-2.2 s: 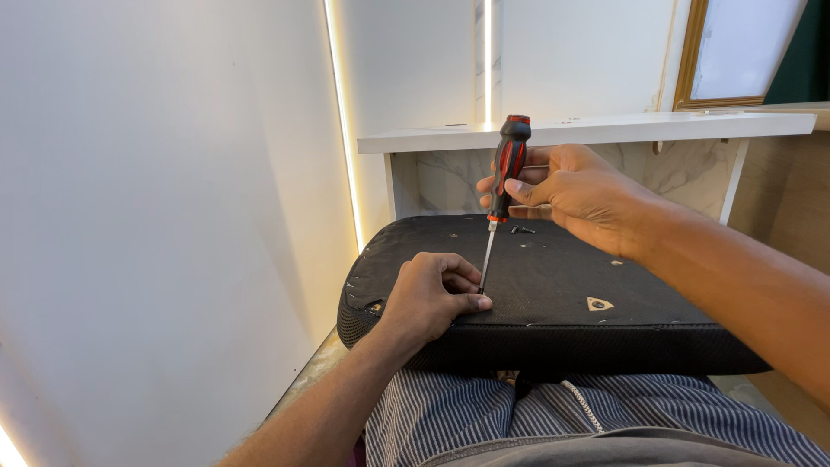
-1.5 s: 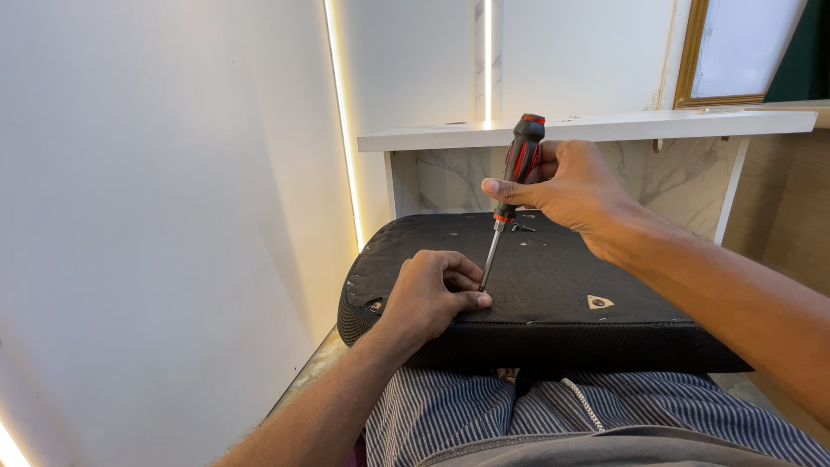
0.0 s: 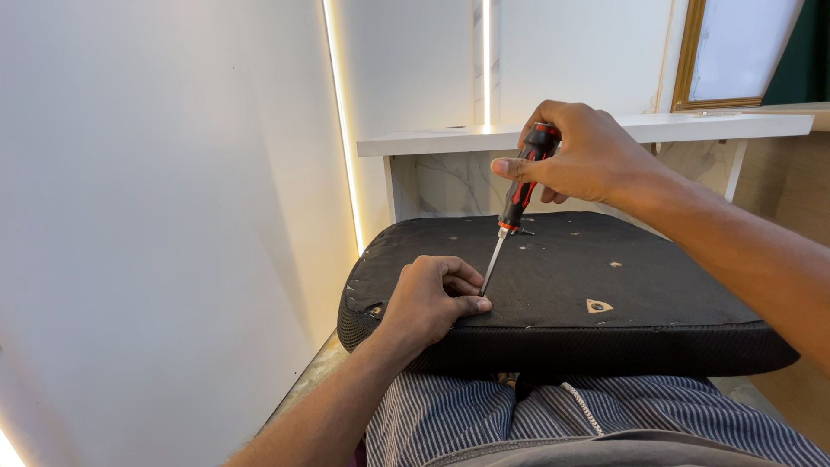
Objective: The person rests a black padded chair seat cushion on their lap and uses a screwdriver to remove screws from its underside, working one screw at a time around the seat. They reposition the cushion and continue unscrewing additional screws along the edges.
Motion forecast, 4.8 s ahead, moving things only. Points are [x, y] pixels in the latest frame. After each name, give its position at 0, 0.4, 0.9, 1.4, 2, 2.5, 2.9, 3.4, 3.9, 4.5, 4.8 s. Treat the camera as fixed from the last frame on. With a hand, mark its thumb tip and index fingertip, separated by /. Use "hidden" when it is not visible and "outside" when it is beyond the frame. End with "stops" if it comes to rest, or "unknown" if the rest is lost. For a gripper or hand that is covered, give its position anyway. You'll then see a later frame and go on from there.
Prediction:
red and black screwdriver: [517, 201] [519, 200] [520, 202] [522, 202] [522, 203] [520, 203] [515, 203] [498, 203] stops
left hand: [484, 305]/[478, 287] [485, 307]/[479, 287] [485, 307]/[479, 286] [485, 305]/[477, 285] [483, 305]/[477, 285] [483, 295]/[479, 283] [502, 280]/[493, 274] [496, 279]/[487, 270] [487, 273]/[493, 273] [488, 273]/[495, 268] [501, 280]/[488, 273]
right hand: [504, 170]/[534, 157] [507, 164]/[527, 163] [507, 171]/[530, 165] [512, 168]/[520, 159] [509, 168]/[516, 158] [510, 166]/[517, 142] [483, 156]/[505, 157] [491, 162]/[496, 138] [498, 151]/[485, 132] [491, 162]/[494, 136] [487, 167]/[495, 141]

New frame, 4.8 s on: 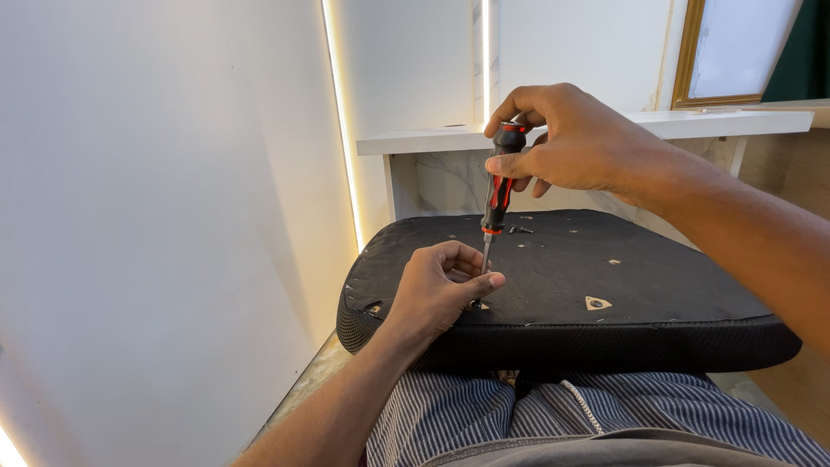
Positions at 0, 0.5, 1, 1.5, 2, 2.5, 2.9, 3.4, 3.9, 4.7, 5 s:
left hand: [500, 280]/[488, 273] [486, 270]/[496, 268] [490, 273]/[494, 269] [487, 275]/[486, 271] [498, 277]/[486, 268] [490, 268]/[503, 265] [497, 274]/[488, 270] [499, 275]/[483, 267] [489, 270]/[491, 269] [488, 267]/[487, 269] [485, 265]/[494, 265]
right hand: [486, 166]/[494, 140] [485, 162]/[486, 136] [484, 158]/[487, 125] [483, 159]/[486, 125] [479, 160]/[477, 133] [477, 165]/[470, 153] [470, 167]/[466, 148] [480, 165]/[475, 129] [489, 169]/[472, 145] [481, 204]/[472, 187] [473, 208]/[492, 202]

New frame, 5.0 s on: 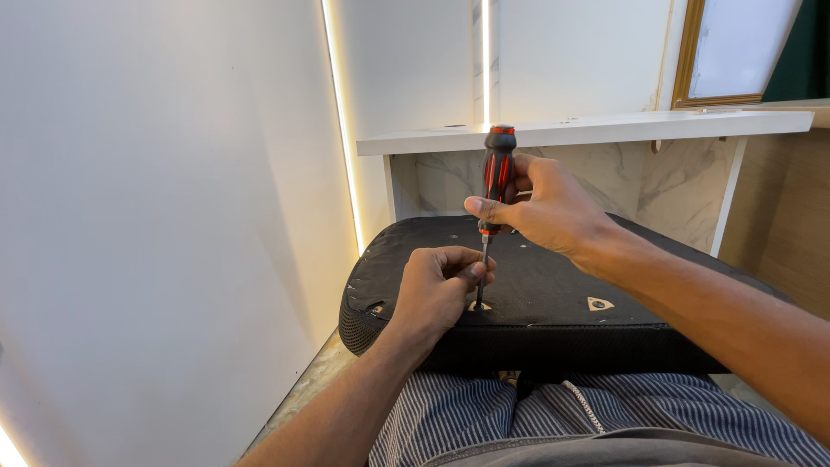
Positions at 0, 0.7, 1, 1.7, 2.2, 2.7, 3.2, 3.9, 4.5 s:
left hand: [483, 265]/[492, 265] [492, 266]/[487, 265] [491, 266]/[490, 267] [490, 264]/[491, 267] [482, 266]/[492, 270] [488, 268]/[500, 280] [487, 267]/[499, 281] stops
right hand: [471, 208]/[490, 202] [464, 203]/[467, 200] [470, 212]/[476, 197] [471, 208]/[484, 188] [472, 199]/[453, 187] [471, 155]/[473, 165] [468, 147]/[499, 154] [453, 136]/[501, 150] [453, 128]/[453, 153]

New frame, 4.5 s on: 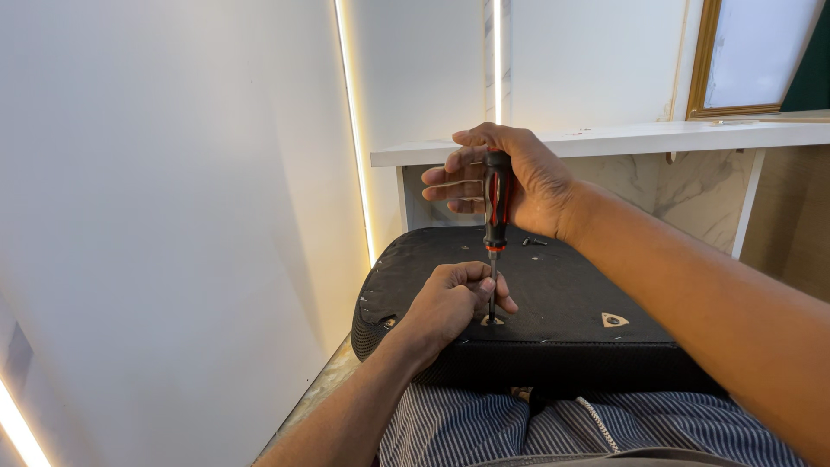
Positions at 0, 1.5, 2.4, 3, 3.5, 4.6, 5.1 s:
right hand: [466, 140]/[467, 164] [465, 148]/[507, 165] [461, 144]/[502, 160] [450, 140]/[471, 161] [464, 146]/[504, 160] [473, 152]/[512, 166] [478, 158]/[500, 169]

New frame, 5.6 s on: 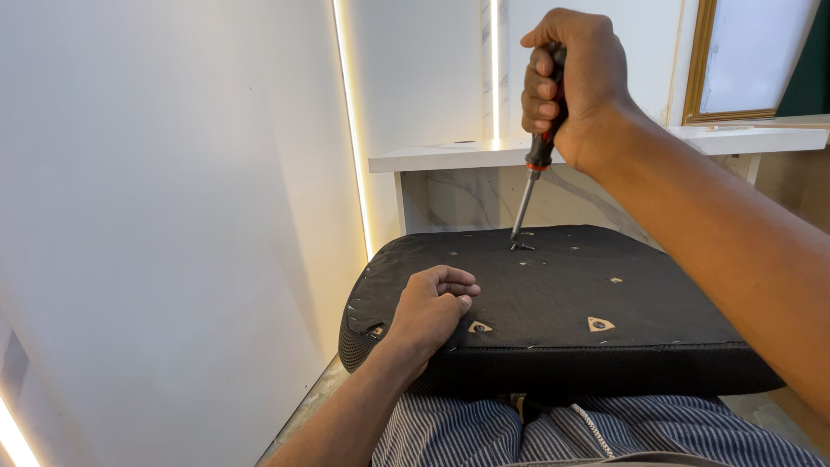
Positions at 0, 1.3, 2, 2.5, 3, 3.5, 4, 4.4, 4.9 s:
red and black screwdriver: [543, 140] [553, 295] [501, 330] [498, 333] [528, 319] [600, 301] [709, 308] [678, 284] [677, 274]
black padded seat cushion: [563, 305] [563, 305] [563, 305] [472, 327] [516, 322] [580, 309] [560, 309] [535, 313] [527, 310]
left hand: [464, 300]/[471, 283] [479, 310]/[485, 308] [444, 273]/[426, 255] [426, 282]/[433, 267] [444, 293]/[453, 296] [411, 255]/[416, 264] [385, 256]/[393, 280] [403, 284]/[412, 308] [427, 281]/[442, 310]
right hand: [531, 52]/[562, 69] [497, 298]/[509, 311] [442, 373]/[442, 343] [444, 379]/[444, 351] [468, 357]/[470, 331] [525, 317]/[527, 297] [604, 294]/[611, 278] [597, 288]/[597, 274] [596, 275]/[591, 261]

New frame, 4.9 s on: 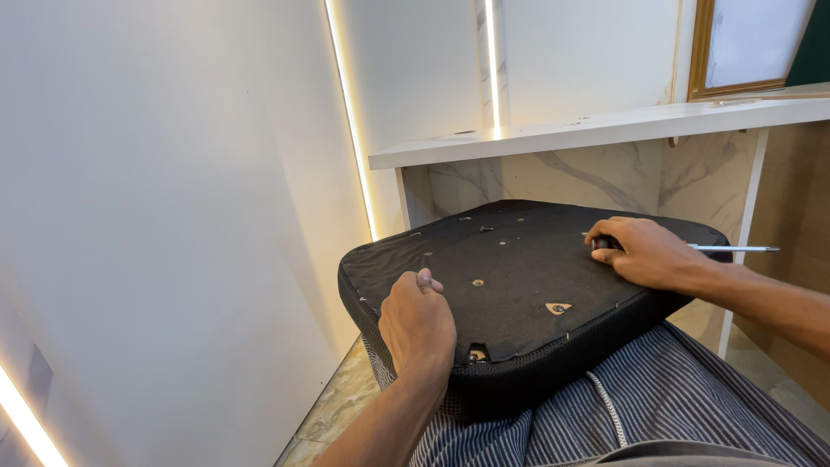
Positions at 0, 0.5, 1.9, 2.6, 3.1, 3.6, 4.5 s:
red and black screwdriver: [674, 246] [624, 263] [655, 263] stops
black padded seat cushion: [525, 293] [516, 287] [548, 284] stops
left hand: [421, 271]/[439, 299] [445, 261]/[458, 289] [507, 301]/[513, 304] [508, 310]/[514, 305] [518, 329]/[495, 321] [514, 320]/[499, 312] [501, 314]/[512, 308]
right hand: [592, 254]/[587, 240] [553, 275]/[548, 263] [575, 273]/[571, 258] stops

